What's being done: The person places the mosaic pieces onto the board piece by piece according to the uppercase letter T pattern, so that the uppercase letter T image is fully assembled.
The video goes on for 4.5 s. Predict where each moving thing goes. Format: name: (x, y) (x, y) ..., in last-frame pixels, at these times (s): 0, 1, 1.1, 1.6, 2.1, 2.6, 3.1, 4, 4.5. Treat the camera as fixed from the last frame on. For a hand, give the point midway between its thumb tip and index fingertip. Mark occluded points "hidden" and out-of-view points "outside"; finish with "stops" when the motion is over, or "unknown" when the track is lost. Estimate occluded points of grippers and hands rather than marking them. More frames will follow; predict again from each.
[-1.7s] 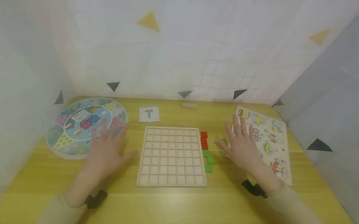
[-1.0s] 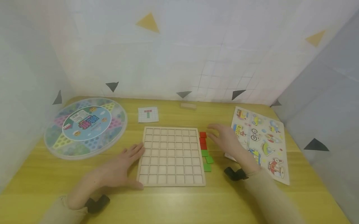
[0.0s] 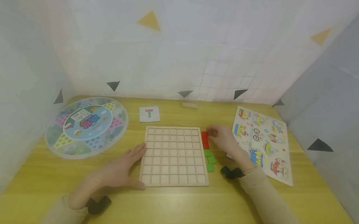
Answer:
red square tile: (205, 134) (206, 132) (206, 132) (208, 132) (208, 131) (205, 131) (201, 132) (175, 130) (162, 131)
right hand: (211, 133) (211, 132) (211, 132) (213, 132) (213, 131) (212, 131) (208, 132) (182, 131) (169, 132)

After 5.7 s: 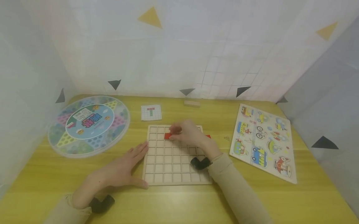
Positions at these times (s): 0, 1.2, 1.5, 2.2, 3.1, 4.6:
right hand: (172, 135) (173, 135) (174, 135) (195, 123) (215, 136) (212, 138)

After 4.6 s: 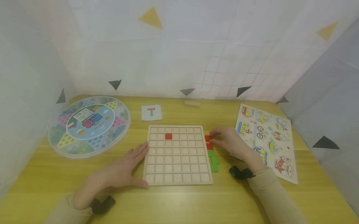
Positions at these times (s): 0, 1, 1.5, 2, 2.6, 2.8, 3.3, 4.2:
red square tile: (208, 138) (209, 136) (207, 136) (201, 136) (181, 131) (175, 131) (173, 133) (176, 134)
right hand: (213, 138) (214, 136) (212, 137) (206, 137) (186, 131) (181, 131) (178, 134) (181, 134)

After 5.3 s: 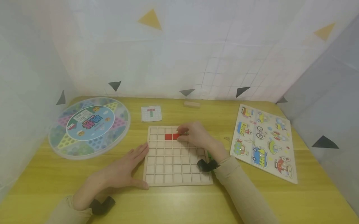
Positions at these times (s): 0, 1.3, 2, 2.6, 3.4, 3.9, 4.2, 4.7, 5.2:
right hand: (180, 136) (204, 131) (217, 142) (216, 145) (215, 145) (215, 146) (214, 145) (214, 145) (216, 144)

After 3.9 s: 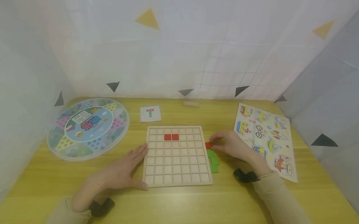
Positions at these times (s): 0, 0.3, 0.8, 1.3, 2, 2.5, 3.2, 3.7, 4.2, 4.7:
red square tile: (209, 146) (209, 145) (208, 145) (210, 142) (204, 136) (184, 132) (176, 135) (178, 135) (181, 136) (182, 136)
right hand: (214, 145) (214, 145) (213, 145) (216, 143) (210, 137) (191, 133) (182, 135) (183, 136) (186, 136) (188, 136)

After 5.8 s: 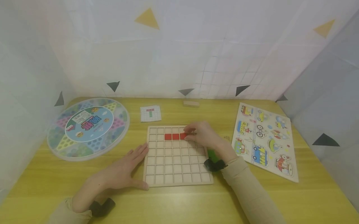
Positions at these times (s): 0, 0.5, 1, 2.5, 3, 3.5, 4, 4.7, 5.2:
green square tile: (211, 153) (211, 153) (211, 153) (212, 153) (211, 153) (211, 152) (211, 151) (211, 149) (203, 142)
right hand: (188, 136) (188, 136) (197, 127) (217, 151) (216, 152) (216, 151) (215, 151) (216, 150) (210, 142)

